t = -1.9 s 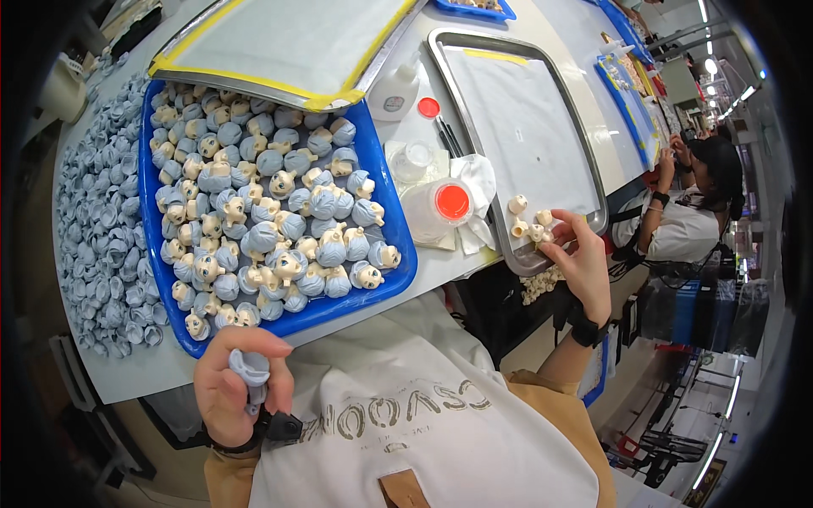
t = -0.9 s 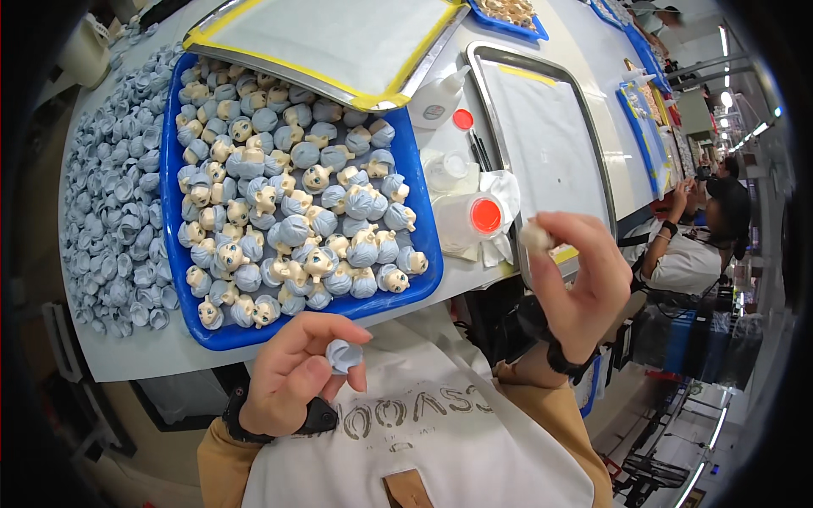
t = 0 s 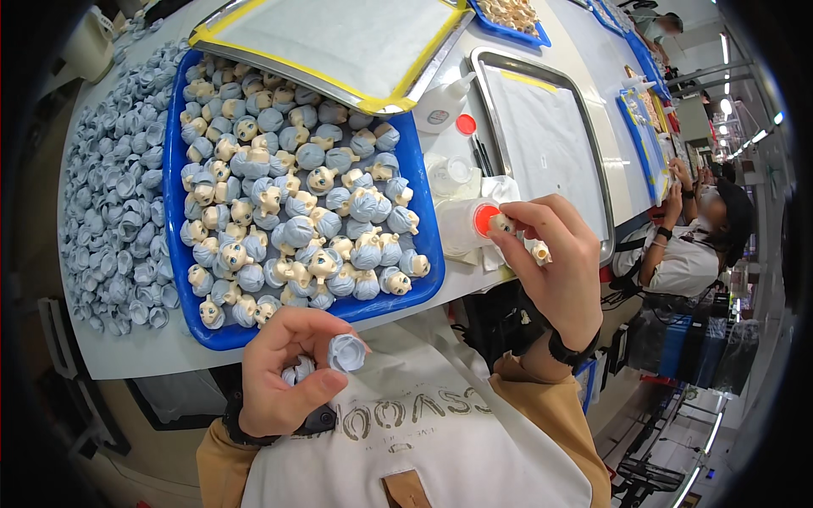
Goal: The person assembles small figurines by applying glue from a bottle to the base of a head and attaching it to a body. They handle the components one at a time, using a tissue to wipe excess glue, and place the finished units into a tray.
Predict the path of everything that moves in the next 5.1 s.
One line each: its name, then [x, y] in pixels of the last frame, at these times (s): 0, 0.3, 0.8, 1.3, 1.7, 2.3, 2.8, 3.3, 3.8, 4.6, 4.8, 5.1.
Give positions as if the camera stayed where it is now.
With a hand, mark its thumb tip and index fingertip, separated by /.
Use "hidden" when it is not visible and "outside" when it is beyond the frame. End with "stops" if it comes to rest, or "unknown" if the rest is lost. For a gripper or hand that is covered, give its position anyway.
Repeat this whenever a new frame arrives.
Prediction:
cream figurine head: [500, 226] [506, 229] [387, 364] [355, 361] [340, 234] hidden hidden hidden hidden hidden hidden hidden
cream figurine head: [560, 246] [560, 246] [560, 246] [560, 246] [560, 246] [556, 244] [545, 289] [526, 274] [506, 226] [506, 230] [511, 252] [383, 354]
light blue hair cap: [347, 353] [351, 354] [368, 362] [340, 358] [331, 232] hidden hidden hidden hidden hidden hidden hidden
light blue hair cap: hidden hidden hidden hidden [185, 322] [254, 343] [300, 344] [311, 334] [279, 347] [312, 336] [336, 339] [358, 350]
light blue hair cap: [299, 371] [298, 371] [305, 369] [293, 368] [186, 376] [250, 368] [287, 381] [296, 374] [290, 367] [282, 355] [293, 355] [305, 359]
left hand: [348, 378]/[341, 328] [355, 387]/[338, 329] [375, 393]/[360, 345] [335, 375]/[339, 352] [150, 311]/[151, 269] [220, 343]/[260, 316] [274, 361]/[316, 310] [270, 342]/[326, 314] [251, 372]/[291, 318] [304, 359]/[309, 292] [337, 359]/[324, 300] [365, 377]/[349, 325]
right hand: [501, 234]/[510, 216] [506, 242]/[521, 220] [401, 380]/[391, 350] [347, 375]/[350, 328] [339, 260]/[342, 198] [563, 255]/[562, 237] [536, 301]/[548, 280] [521, 291]/[523, 252] [508, 230]/[509, 208] [508, 240]/[514, 219] [505, 266]/[519, 241] [395, 375]/[393, 341]

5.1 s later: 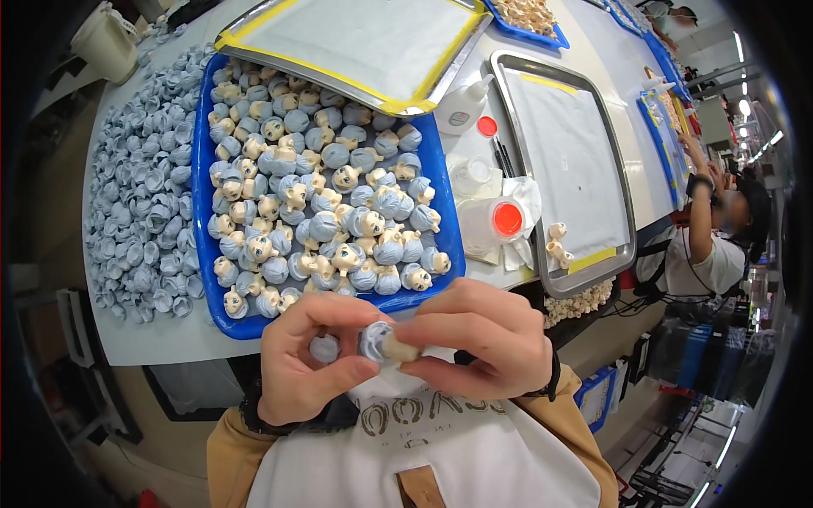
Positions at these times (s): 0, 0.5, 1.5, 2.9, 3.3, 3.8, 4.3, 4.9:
cream figurine head: [400, 347] [373, 343] hidden hidden hidden hidden hidden hidden
cream figurine head: [565, 259] [565, 259] [575, 259] [522, 225] [522, 229] [433, 350] [387, 289] [339, 220]
light blue hair cap: [324, 348] [308, 358] [361, 346] [373, 343] [373, 336] [388, 339] [379, 358] [328, 225]
left hand: [382, 368]/[369, 317] [339, 352]/[330, 302] [350, 370]/[372, 324] [364, 366]/[376, 324] [363, 358]/[369, 315] [379, 367]/[379, 317] [369, 369]/[364, 299] [146, 311]/[103, 288]
right hand: [411, 367]/[409, 332] [369, 362]/[381, 320] [572, 271]/[584, 251] [526, 233]/[530, 210] [527, 236]/[533, 217] [442, 354]/[444, 340] [387, 369]/[381, 329] [390, 290]/[374, 211]

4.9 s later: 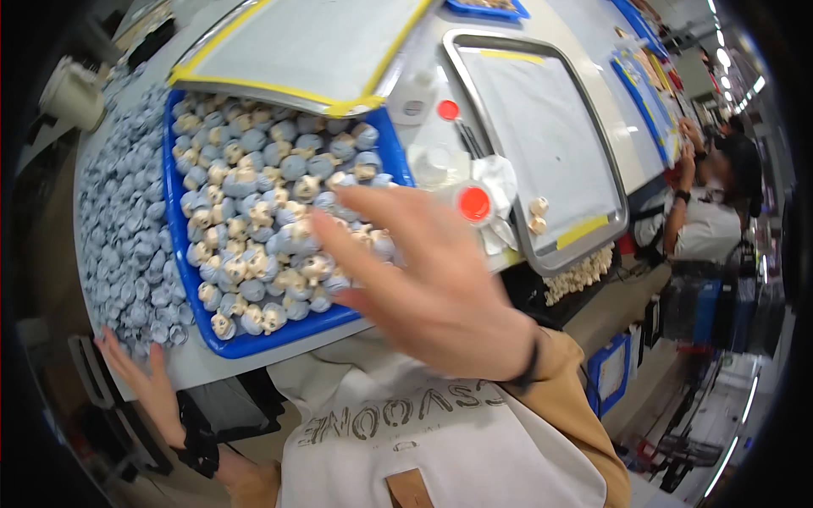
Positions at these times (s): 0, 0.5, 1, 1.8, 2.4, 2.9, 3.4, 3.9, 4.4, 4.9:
cream figurine head: [537, 225] [549, 224] [583, 219] [570, 224] [567, 232] [492, 205] [491, 206] [495, 208] [503, 242] [349, 356]
light blue hair cap: hidden hidden hidden [140, 367] [117, 405] [216, 311] [248, 377] [262, 343] [311, 342] [337, 355]
light blue hair cap: hidden [155, 357] hidden hidden [154, 414] [228, 381] [239, 387] [253, 394] [264, 370] [286, 369]
left hand: [148, 342]/[104, 326] [161, 344]/[137, 343] [136, 357]/[135, 351] [130, 345]/[128, 340] [106, 398]/[125, 400] [195, 303]/[228, 273] [200, 361]/[264, 344] [224, 362]/[270, 301] [290, 362]/[307, 299] [325, 359]/[342, 319]
right hand: [363, 295]/[330, 219] [553, 238]/[547, 213] [581, 224]/[585, 203] [567, 235]/[575, 209] [561, 243]/[576, 210] [498, 217]/[494, 192] [495, 218]/[495, 194] [502, 220]/[499, 197] [494, 265]/[507, 235] [392, 367]/[358, 335]

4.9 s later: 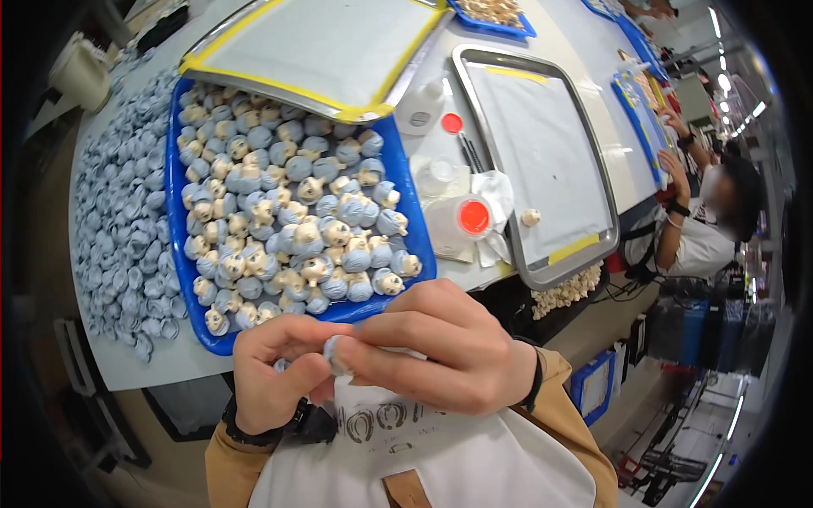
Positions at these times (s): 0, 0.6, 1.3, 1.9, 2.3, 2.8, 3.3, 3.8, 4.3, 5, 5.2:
cream figurine head: [346, 356] [337, 219] hidden hidden hidden hidden hidden hidden hidden hidden hidden
cream figurine head: [530, 217] [530, 217] [507, 299] [507, 243] [493, 223] [493, 220] [501, 230] [383, 346] [377, 365] [287, 354] [206, 314]
light blue hair cap: [282, 366] [234, 333] [340, 366] [364, 364] [355, 356] [351, 353] [349, 346] [362, 347] [367, 359] [282, 342] [209, 299]
left hand: [322, 358]/[339, 320] [202, 325]/[212, 288] [333, 378]/[354, 336] [358, 380]/[373, 340] [350, 381]/[354, 332] [346, 378]/[347, 329] [344, 371]/[337, 317] [356, 368]/[358, 312] [355, 361]/[357, 289] [298, 369]/[264, 297] [218, 322]/[197, 261]
right hand: [387, 368]/[358, 335] [356, 285]/[355, 235] [508, 299]/[515, 276] [501, 263]/[511, 235] [494, 234]/[497, 211] [496, 232]/[497, 212] [504, 245]/[516, 224] [403, 356]/[392, 333] [384, 375]/[385, 339] [510, 292]/[526, 262] [528, 277]/[536, 262]

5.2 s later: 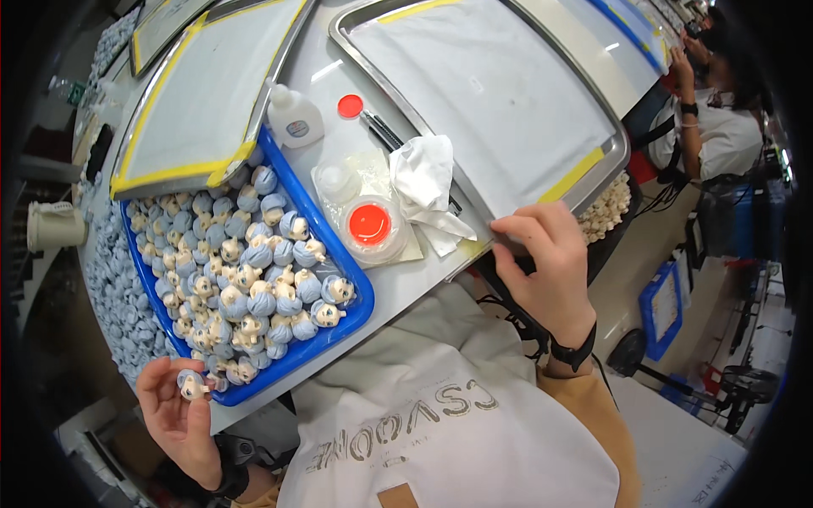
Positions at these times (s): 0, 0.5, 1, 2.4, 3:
paper-lined metal tray: [483, 104] [485, 103] [485, 103] [490, 80] [505, 82]
left hand: [197, 395]/[170, 354] [181, 339]/[150, 290] [192, 403]/[154, 357] [240, 444]/[228, 408] [248, 465]/[227, 415]
right hand: [508, 243]/[507, 226] [413, 337]/[386, 297] [403, 354]/[373, 306] [381, 66]/[390, 67] [366, 54]/[378, 44]

